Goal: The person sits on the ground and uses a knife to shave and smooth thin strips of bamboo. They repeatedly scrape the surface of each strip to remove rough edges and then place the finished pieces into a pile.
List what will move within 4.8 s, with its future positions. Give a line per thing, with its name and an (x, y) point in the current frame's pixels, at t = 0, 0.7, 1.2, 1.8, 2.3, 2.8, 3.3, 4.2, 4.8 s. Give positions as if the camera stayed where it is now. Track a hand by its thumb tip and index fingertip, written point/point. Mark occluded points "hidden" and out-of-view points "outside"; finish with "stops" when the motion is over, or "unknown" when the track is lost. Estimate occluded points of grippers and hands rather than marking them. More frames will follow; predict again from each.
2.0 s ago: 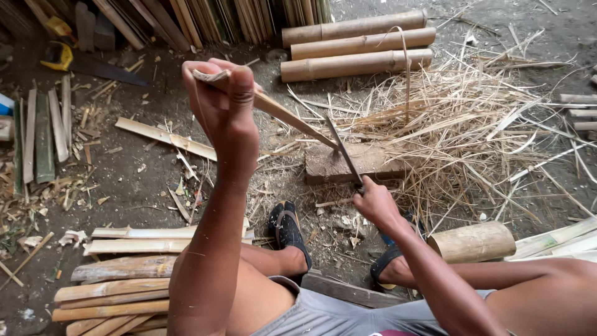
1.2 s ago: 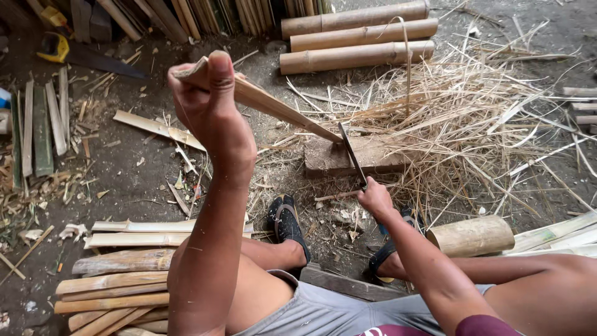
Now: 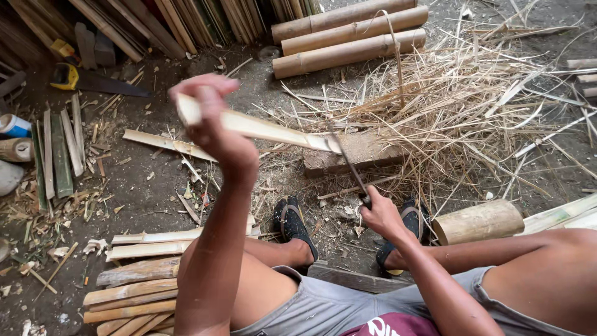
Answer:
long knife with dark blade: (351, 166) (263, 157) (275, 156) (279, 152) (323, 150) (343, 149) (353, 162) (314, 139) (343, 153)
thin pale bamboo strip: (257, 129) (253, 140) (242, 134) (266, 146) (250, 145) (246, 137) (249, 137) (252, 134) (244, 132)
left hand: (215, 98)/(219, 95) (171, 120)/(197, 128) (163, 124)/(190, 131) (196, 132)/(213, 147) (165, 123)/(192, 143) (158, 114)/(184, 129) (154, 105)/(193, 107) (170, 96)/(208, 127) (161, 88)/(194, 118)
right hand: (363, 205)/(368, 193) (318, 211)/(324, 201) (326, 198)/(331, 192) (320, 201)/(325, 191) (338, 188)/(341, 180) (357, 184)/(360, 179) (369, 194)/(370, 188) (329, 191)/(333, 186) (356, 188)/(360, 181)

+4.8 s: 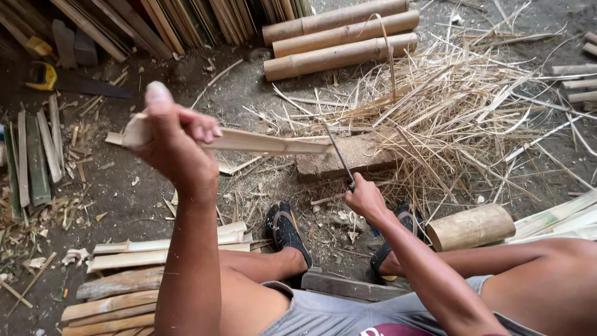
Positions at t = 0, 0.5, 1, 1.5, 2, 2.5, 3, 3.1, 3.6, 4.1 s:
long knife with dark blade: (340, 156) (309, 145) (340, 158) (342, 161) (298, 146) (306, 136) (300, 131) (306, 134) (333, 151) (314, 131)
thin pale bamboo strip: (241, 140) (242, 139) (235, 144) (230, 142) (256, 121) (251, 119) (272, 120) (274, 130) (239, 121) (231, 106)
left hand: (152, 93)/(187, 125) (178, 96)/(200, 130) (155, 96)/(175, 126) (141, 92)/(168, 115) (243, 107)/(224, 105) (233, 94)/(217, 103) (263, 106)/(240, 113) (255, 101)/(234, 104) (204, 86)/(190, 93) (194, 61)/(180, 69)
right hand: (352, 192)/(356, 185) (330, 202)/(337, 198) (356, 194)/(358, 186) (353, 196)/(360, 186) (333, 211)/(340, 205) (334, 195)/(340, 194) (337, 208)/(344, 206) (329, 201)/(336, 196) (349, 193)/(351, 182) (333, 188)/(334, 179)

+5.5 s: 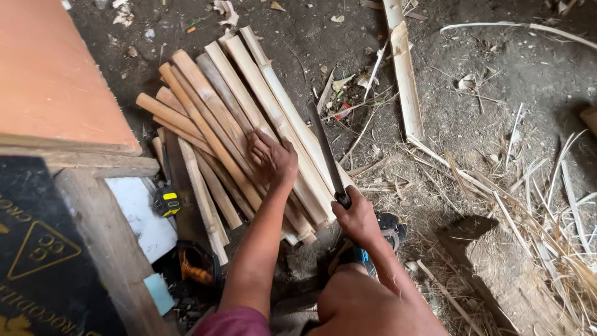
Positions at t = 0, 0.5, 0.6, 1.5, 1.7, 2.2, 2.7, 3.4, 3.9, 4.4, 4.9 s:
long knife with dark blade: (326, 151) (410, 146) (428, 151) (542, 325) outside outside outside outside outside outside outside
rough split bamboo strip: (404, 70) (375, 67) (386, 64) outside outside outside outside outside outside hidden outside
left hand: (281, 138)/(248, 128) (379, 128)/(402, 115) (380, 131)/(394, 126) outside outside outside unknown
right hand: (335, 204)/(344, 203) (389, 189)/(396, 195) (401, 198)/(407, 202) outside outside outside outside outside outside outside outside

